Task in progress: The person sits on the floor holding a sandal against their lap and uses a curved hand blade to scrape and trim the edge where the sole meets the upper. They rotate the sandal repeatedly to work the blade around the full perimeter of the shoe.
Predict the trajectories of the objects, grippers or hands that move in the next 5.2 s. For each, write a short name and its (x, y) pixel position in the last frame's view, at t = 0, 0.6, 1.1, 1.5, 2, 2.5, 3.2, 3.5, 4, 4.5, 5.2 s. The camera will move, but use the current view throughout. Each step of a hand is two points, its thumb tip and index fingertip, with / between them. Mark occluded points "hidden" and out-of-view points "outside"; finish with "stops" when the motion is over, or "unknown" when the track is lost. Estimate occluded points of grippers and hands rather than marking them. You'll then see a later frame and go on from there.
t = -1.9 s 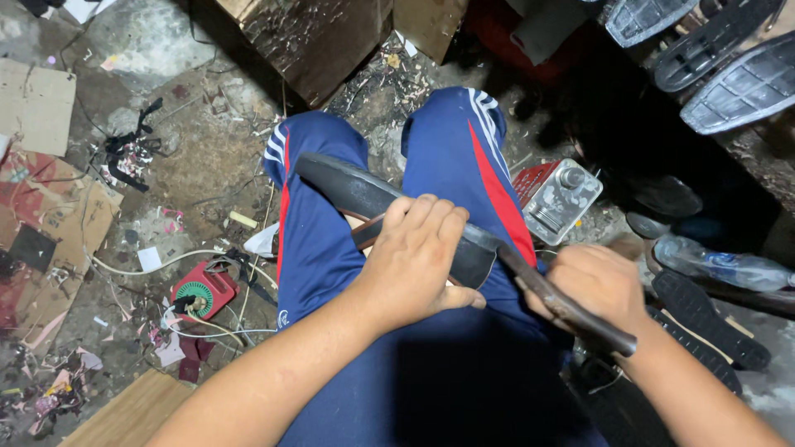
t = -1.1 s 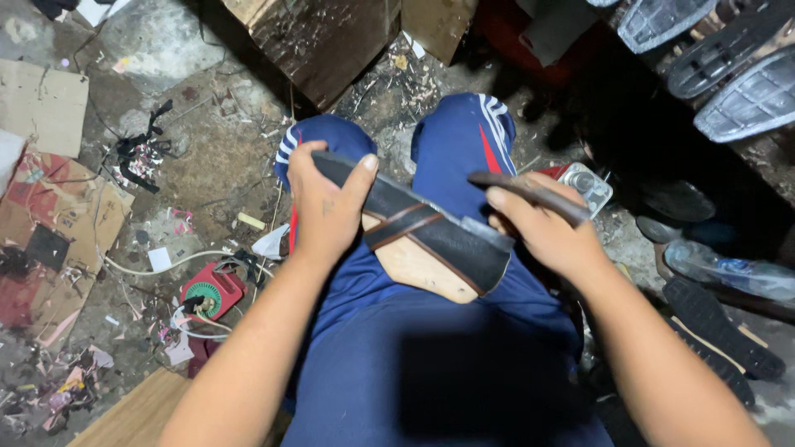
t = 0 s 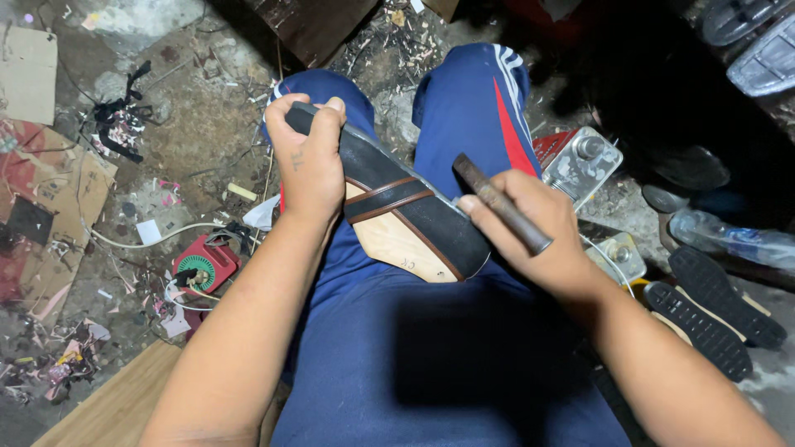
curved metal cobbler's tool with wooden handle: (502, 205) (540, 271) (556, 278) (553, 271) (519, 239) (510, 225) (557, 247) (487, 207) (550, 247) (567, 259) (548, 288)
left hand: (339, 81)/(304, 70) (348, 82)/(311, 73) (348, 76)/(310, 67) (344, 81)/(306, 70) (337, 78)/(301, 65) (336, 71)/(302, 60) (319, 96)/(287, 79) (327, 122)/(280, 97) (327, 124)/(284, 103) (333, 107)/(288, 84) (359, 86)/(308, 60)
right hand: (473, 208)/(489, 205) (501, 262)/(531, 268) (509, 262)/(538, 269) (503, 258)/(533, 262) (473, 234)/(505, 234) (465, 224)/(499, 223) (508, 261)/(531, 235) (452, 215)/(477, 200) (509, 238)/(534, 219) (518, 249)/(546, 237) (502, 270)/(545, 268)

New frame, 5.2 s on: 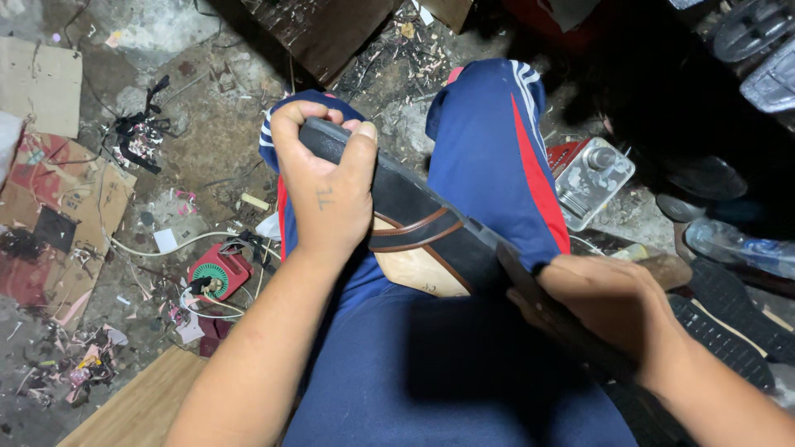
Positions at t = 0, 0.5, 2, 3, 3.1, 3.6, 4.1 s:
black shoe with brown-trimmed strap on a wooden last: (410, 221) (417, 223) (405, 234) (396, 216) (396, 217) (398, 226) (391, 226)
curved metal cobbler's tool with wooden handle: (559, 317) (575, 328) (508, 235) (549, 296) (582, 322) (502, 231) (520, 243)
left hand: (371, 119)/(321, 96) (370, 127)/(327, 105) (355, 133)/(309, 113) (354, 104)/(313, 92) (347, 107)/(310, 94) (346, 110)/(311, 97) (334, 113)/(302, 101)
right hand: (512, 296)/(556, 295) (534, 306)/(565, 302) (478, 250)/(503, 233) (510, 285)/(539, 286) (542, 309)/(551, 300) (472, 237)/(496, 225) (488, 256)/(503, 229)

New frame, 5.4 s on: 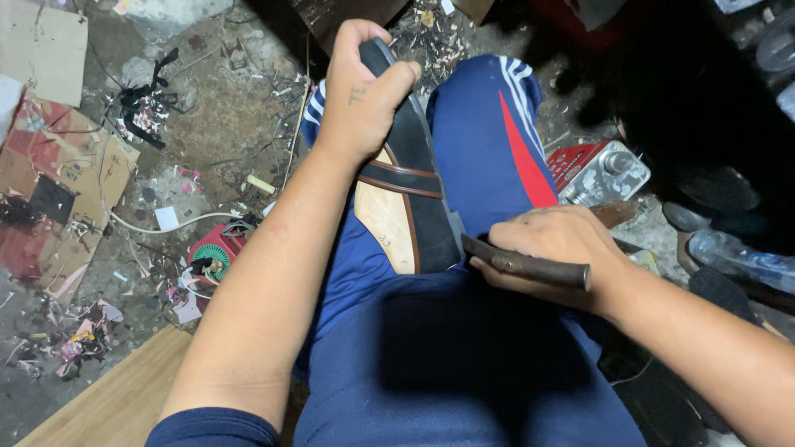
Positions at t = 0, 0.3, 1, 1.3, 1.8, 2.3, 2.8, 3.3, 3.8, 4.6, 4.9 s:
black shoe with brown-trimmed strap on a wooden last: (405, 180) (404, 166) (398, 170) (390, 154) (382, 180) (410, 206) (410, 194) (397, 187) (392, 182) (390, 182) (389, 176)
curved metal cobbler's tool with wooden handle: (524, 264) (516, 253) (545, 238) (506, 236) (567, 188) (525, 232) (561, 266) (503, 217) (492, 208) (506, 213) (491, 202)
left hand: (439, 32)/outside (444, 23)/outside (428, 27)/outside (427, 3)/outside (306, 45)/(269, 17) (357, 111)/(313, 78) (349, 84)/(317, 60) (343, 71)/(308, 50) (345, 74)/(311, 54) stops
right hand: (482, 267)/(516, 258) (468, 258)/(505, 251) (485, 246)/(517, 243) (456, 233)/(494, 225) (509, 198)/(525, 186) (493, 241)/(523, 224) (508, 255)/(515, 234) (450, 203)/(473, 197) (444, 196)/(476, 192) (462, 208)/(483, 201) (445, 192)/(471, 187)

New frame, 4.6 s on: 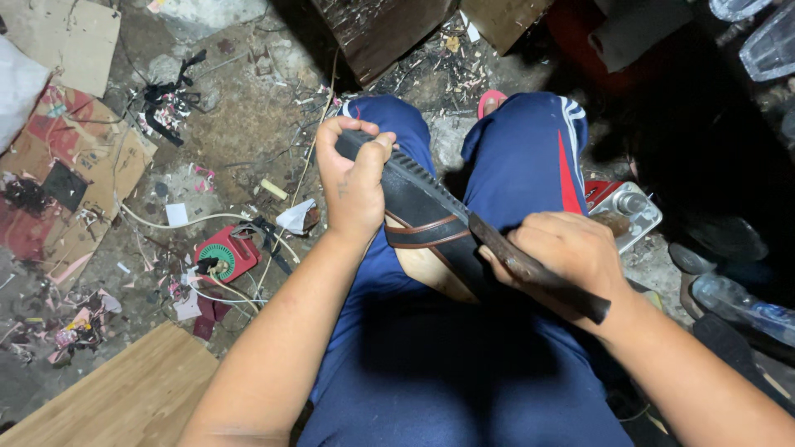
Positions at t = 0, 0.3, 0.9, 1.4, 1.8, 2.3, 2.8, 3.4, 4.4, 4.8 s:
black shoe with brown-trimmed strap on a wooden last: (422, 226) (421, 219) (421, 222) (430, 207) (424, 204) (425, 206) (423, 207) (424, 215) (397, 222) (375, 239)
curved metal cobbler's tool with wooden handle: (537, 271) (522, 257) (542, 255) (552, 240) (532, 247) (519, 251) (520, 254) (521, 259) (567, 282) (516, 252)
left hand: (387, 124)/(355, 103) (389, 121)/(358, 103) (387, 121)/(356, 99) (453, 83)/(432, 53) (450, 80)/(428, 51) (447, 88)/(427, 57) (441, 84)/(422, 56) (435, 92)/(415, 63) (368, 106)/(363, 74) (372, 123)/(368, 97)
right hand: (492, 260)/(515, 256) (477, 241)/(502, 239) (492, 252)/(520, 250) (494, 242)/(520, 244) (482, 233)/(515, 235) (474, 237)/(505, 237) (473, 236)/(500, 238) (488, 253)/(496, 238) (535, 318)/(556, 283) (482, 285)/(483, 254)

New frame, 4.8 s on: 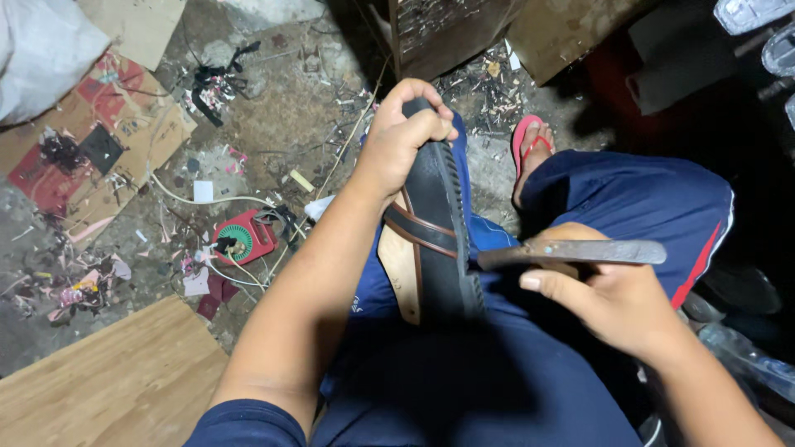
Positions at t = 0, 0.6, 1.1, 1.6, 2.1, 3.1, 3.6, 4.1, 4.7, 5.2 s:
black shoe with brown-trimmed strap on a wooden last: (429, 226) (422, 195) (416, 181) (433, 209) (435, 206) (434, 204) (440, 204) (442, 204) (441, 202) (450, 204)
curved metal cobbler's tool with wooden handle: (565, 252) (527, 222) (519, 188) (582, 219) (539, 232) (513, 235) (509, 211) (507, 194) (528, 245) (528, 158)
left hand: (447, 118)/(445, 95) (432, 98)/(431, 69) (418, 84)/(411, 61) (421, 104)/(411, 91) (422, 96)/(410, 90) (429, 96)/(416, 81) (438, 99)/(421, 89) (443, 98)/(423, 93) (435, 97)/(422, 90) (444, 98)/(430, 94)
right hand: (529, 279)/(531, 252) (464, 236)/(492, 234) (457, 199)/(480, 196) (547, 254)/(545, 197) (498, 231)/(506, 181) (476, 217)/(477, 173) (470, 182)/(477, 141) (471, 174)/(479, 134) (492, 228)/(498, 190) (480, 176)/(504, 108)

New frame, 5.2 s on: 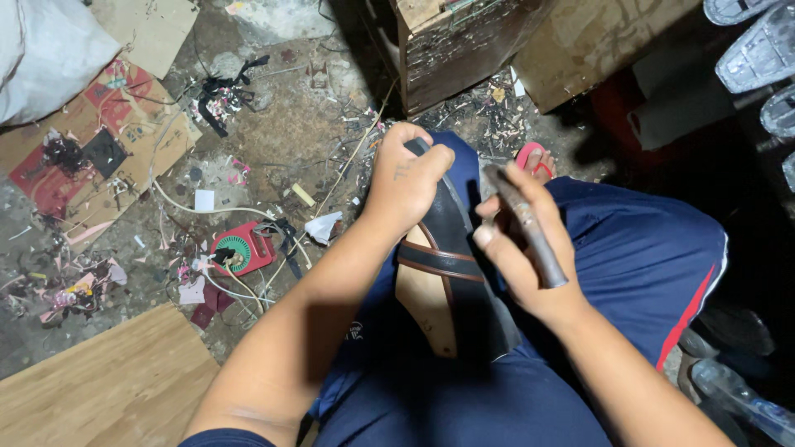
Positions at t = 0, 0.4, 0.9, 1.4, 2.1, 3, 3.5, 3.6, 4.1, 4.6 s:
curved metal cobbler's tool with wooden handle: (527, 223) (498, 163) (506, 240) (524, 228) (553, 239) (516, 223) (513, 205) (525, 230) (527, 272) (550, 206)
left hand: (446, 152)/(432, 146) (451, 144)/(434, 143) (437, 143)/(425, 137) (430, 104)/(446, 139) (453, 114)/(468, 149) (456, 114)/(467, 145) (453, 111)/(465, 138) (453, 113)/(467, 142) (449, 119)/(464, 148) (452, 110)/(466, 141)
right hand: (479, 237)/(505, 173) (460, 152)/(489, 108) (469, 249)/(476, 200) (476, 231)/(497, 179) (508, 223)/(526, 179) (478, 209)/(500, 169) (474, 193)/(495, 152) (480, 211)/(500, 167) (485, 255)/(506, 212) (500, 201)/(515, 150)

